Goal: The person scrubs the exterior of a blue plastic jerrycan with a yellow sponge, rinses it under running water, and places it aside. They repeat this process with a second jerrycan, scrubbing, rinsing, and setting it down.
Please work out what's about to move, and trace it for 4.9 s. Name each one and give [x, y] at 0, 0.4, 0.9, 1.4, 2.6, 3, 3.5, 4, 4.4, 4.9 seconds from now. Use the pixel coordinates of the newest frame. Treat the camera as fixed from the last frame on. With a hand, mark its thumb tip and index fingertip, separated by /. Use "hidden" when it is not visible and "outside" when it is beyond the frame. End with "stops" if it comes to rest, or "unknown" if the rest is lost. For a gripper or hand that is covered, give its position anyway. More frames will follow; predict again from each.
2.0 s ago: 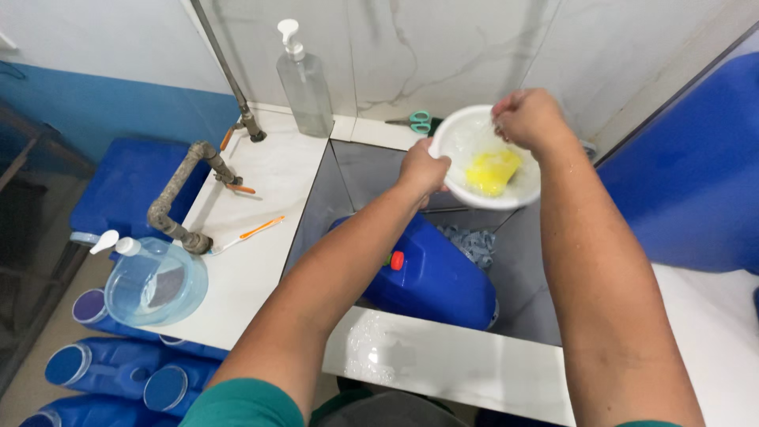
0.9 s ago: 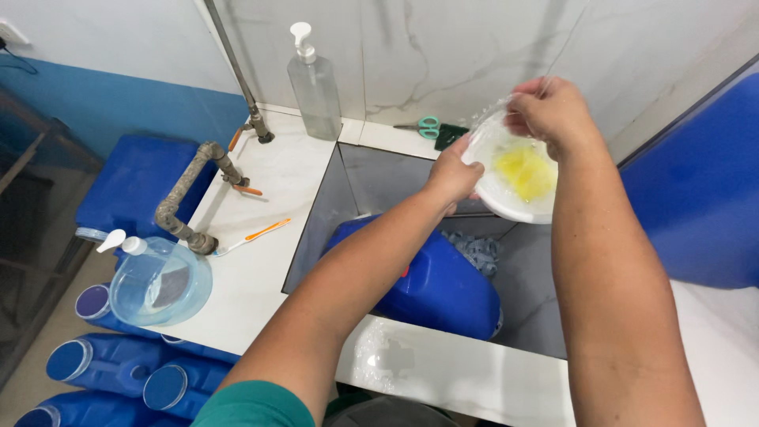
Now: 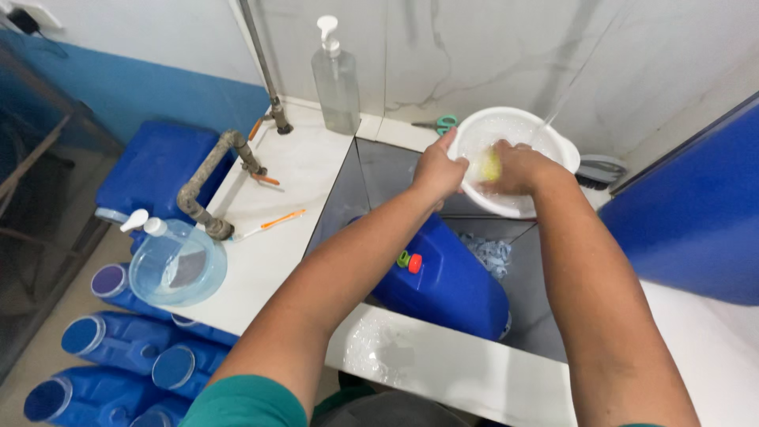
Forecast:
white plastic bowl: [510, 160] [438, 171] [329, 166] [307, 158] [317, 141] stops
yellow and green sponge: [489, 166] [511, 135] [486, 163] [484, 158] [495, 170] [510, 154] [564, 220] [598, 220] [536, 133] [519, 88]
blue jerrycan with red tap: [441, 278] [441, 278] [441, 278] [441, 278] [441, 278] [441, 278] [408, 259] [384, 241] [411, 242] [423, 208]
large round blue lid: hidden hidden hidden hidden hidden hidden hidden [500, 278] [425, 249] [385, 231]
left hand: [462, 160]/[451, 127] [398, 177]/[387, 148] [311, 191]/[279, 187] [296, 188]/[281, 204] [324, 65]/[275, 42] [440, 189]/[441, 157] [511, 333]/[520, 325] [493, 313]/[500, 300] [453, 284]/[459, 273] [442, 167]/[421, 118]
right hand: [483, 193]/[498, 142] [503, 125]/[510, 115] [483, 153]/[499, 146] [480, 154]/[503, 140] [495, 181]/[514, 166] [506, 157]/[523, 150] [537, 232]/[563, 216] [562, 230]/[585, 210] [496, 149]/[513, 124] [492, 104]/[510, 86]

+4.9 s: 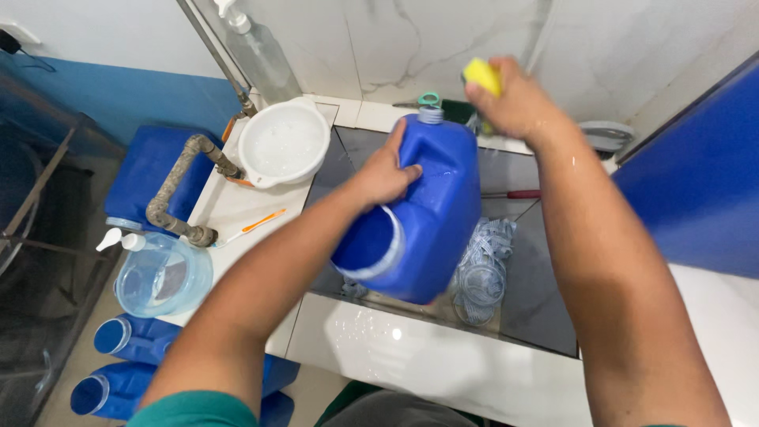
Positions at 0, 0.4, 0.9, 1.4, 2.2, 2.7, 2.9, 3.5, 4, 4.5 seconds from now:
yellow and green sponge: [480, 85] [451, 167] [449, 186] [390, 223] [514, 157] [450, 134] [449, 125] [458, 198] [480, 154] [487, 151]
blue jerrycan with red tap: [417, 208] [454, 225] [442, 227] [423, 221] [395, 248] [463, 254] [471, 247] [465, 253] [464, 243] [450, 223]
small blue cap: [431, 114] [376, 134] [352, 157] [314, 167] [309, 169] [537, 268] [479, 307] [488, 307] [495, 307] [486, 255]
large round blue lid: [364, 241] [355, 297] [354, 306] [329, 306] [254, 356] [387, 215] [468, 174] [516, 199] [434, 183] [377, 199]
left hand: [421, 170]/[398, 115] [384, 180]/[359, 153] [360, 203]/[339, 180] [326, 198]/[322, 178] [313, 248]/[289, 174] [497, 266]/[514, 231] [497, 267]/[495, 261] [467, 239]/[449, 223] [483, 271]/[496, 237] [462, 169]/[460, 157]
right hand: [475, 94]/[499, 70] [453, 171]/[451, 139] [446, 205]/[442, 187] [416, 240]/[410, 217] [523, 160]/[509, 156] [463, 142]/[462, 138] [463, 127]/[464, 118] [475, 187]/[475, 184] [485, 168]/[488, 151] [484, 137]/[507, 123]

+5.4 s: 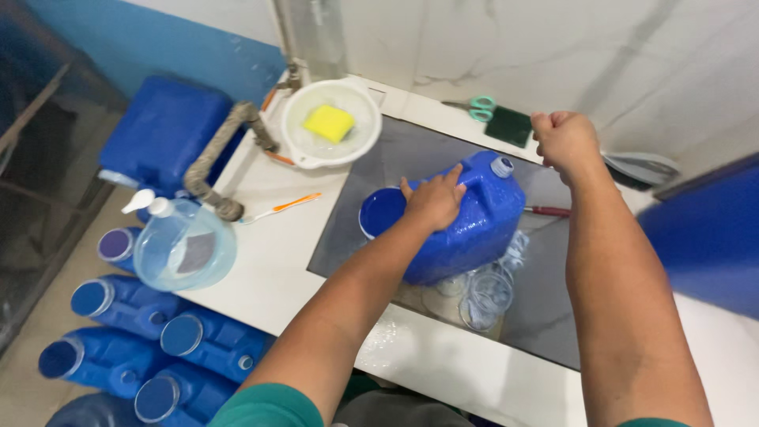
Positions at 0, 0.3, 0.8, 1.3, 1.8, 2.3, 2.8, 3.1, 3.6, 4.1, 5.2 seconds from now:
blue jerrycan with red tap: [453, 221] [490, 212] [485, 208] [460, 207] [487, 208] [521, 220] stops
small blue cap: [503, 167] [503, 165] [504, 161] [504, 157] [539, 125] [553, 155] [533, 161] [533, 148] [522, 162] [502, 148] [494, 163]
large round blue lid: [383, 212] [448, 170] [445, 166] [404, 178] [441, 169] [507, 185] stops
left hand: [462, 189]/[458, 166] [511, 176]/[512, 148] [505, 173]/[499, 159] [465, 169]/[455, 162] [502, 177]/[506, 139] [546, 151]/[555, 143] [522, 141]/[528, 147] [517, 142]/[528, 152] [510, 140]/[527, 148] [508, 148]/[504, 140] [501, 171]/[480, 142]
right hand: [536, 117]/[536, 139] [547, 129]/[542, 131] [527, 146]/[535, 140] [507, 139]/[507, 143] [525, 135]/[542, 111] [554, 165]/[569, 162] [531, 171]/[540, 167] [535, 160]/[552, 154] [525, 164]/[535, 167] [535, 152]/[535, 157] [517, 121]/[502, 138]

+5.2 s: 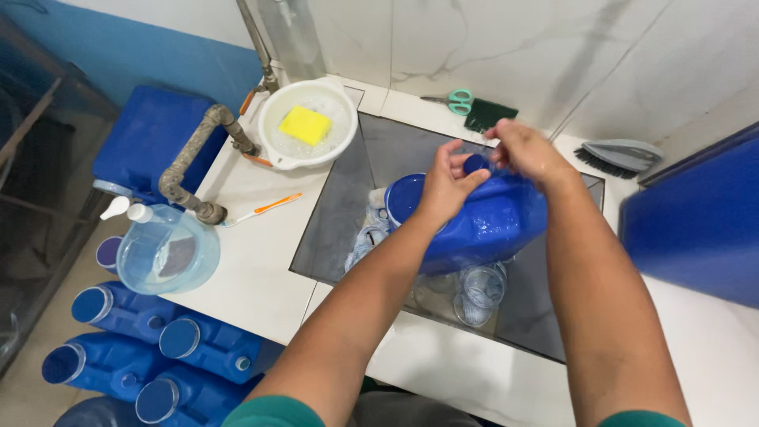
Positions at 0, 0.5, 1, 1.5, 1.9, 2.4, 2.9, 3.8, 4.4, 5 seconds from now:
blue jerrycan with red tap: [470, 221] [455, 215] [446, 209] [443, 214] [459, 217] [496, 247] [500, 248] [508, 250] [496, 250] [479, 249]
small blue cap: [476, 165] [516, 122] [512, 158] [514, 173] hidden hidden hidden hidden hidden hidden
large round blue lid: [408, 198] [408, 198] [408, 198] [408, 198] [408, 198] [587, 179] [587, 187] [579, 186] [553, 193] [519, 180]
left hand: [482, 172]/[460, 144] [469, 184]/[463, 170] [461, 175]/[455, 160] [464, 187]/[462, 171] [491, 200]/[491, 184] [547, 193]/[555, 161] [494, 183]/[509, 176] [492, 195]/[497, 188] [476, 195]/[474, 191] [472, 204]/[475, 184]
right hand: [496, 122]/[482, 138] [504, 125]/[503, 126] [507, 175]/[498, 151] [499, 167]/[507, 160] [531, 215]/[542, 200] [509, 231]/[530, 228] [534, 226]/[553, 217] [531, 225]/[545, 194] [504, 206]/[509, 191] [478, 200]/[489, 191]

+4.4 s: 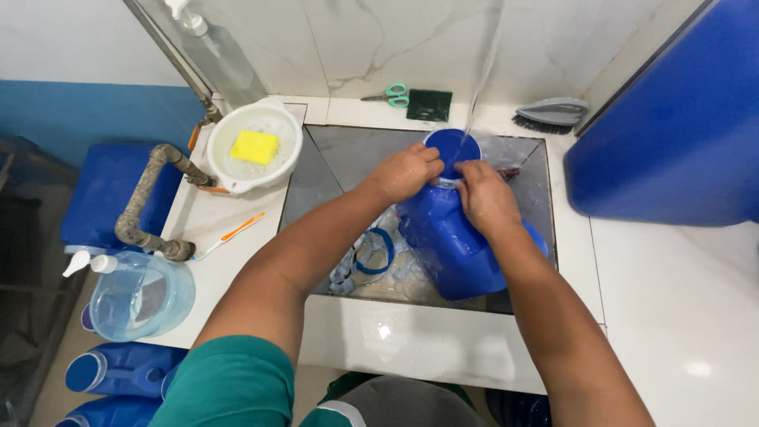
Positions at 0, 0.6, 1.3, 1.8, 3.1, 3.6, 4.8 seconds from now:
blue jerrycan with red tap: [463, 228] [447, 230] [449, 236] [448, 234] [440, 220] [434, 239] [454, 205]
large round blue lid: [452, 153] [435, 149] [438, 157] [435, 168] [395, 225] [389, 252] hidden
left hand: [433, 179]/[430, 175] [431, 188]/[430, 169] [434, 183]/[436, 174] [422, 205]/[425, 200] [382, 207]/[380, 197] [379, 234]/[361, 214] [472, 134]/[465, 107]
right hand: [459, 184]/[461, 169] [436, 184]/[445, 173] [445, 186]/[451, 177] [454, 202]/[453, 200] [443, 238]/[458, 215] [438, 254]/[448, 230] [461, 188]/[477, 181]

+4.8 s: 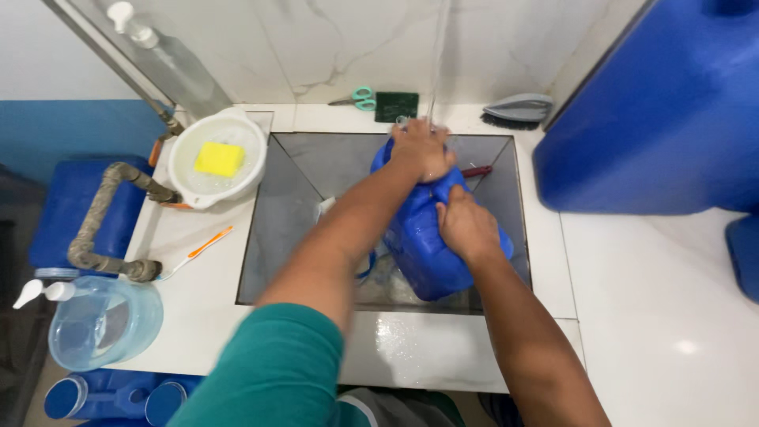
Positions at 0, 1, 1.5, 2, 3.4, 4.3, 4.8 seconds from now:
blue jerrycan with red tap: [434, 225] [421, 235] [411, 234] [388, 237] [381, 227] [398, 232] [410, 234]
large round blue lid: hidden [388, 179] [368, 189] [296, 252] [244, 358] stops
left hand: [447, 156]/[440, 129] [384, 167]/[380, 156] [389, 208]/[355, 186] [326, 274]/[297, 207] [380, 182]/[364, 169] [402, 226]/[376, 195] [426, 240]/[406, 202]
right hand: [439, 209]/[456, 201] [418, 217]/[433, 202] [411, 222]/[425, 203] [382, 234]/[390, 210] [429, 130]/[426, 127] [416, 117]/[412, 123] [395, 184]/[402, 191]

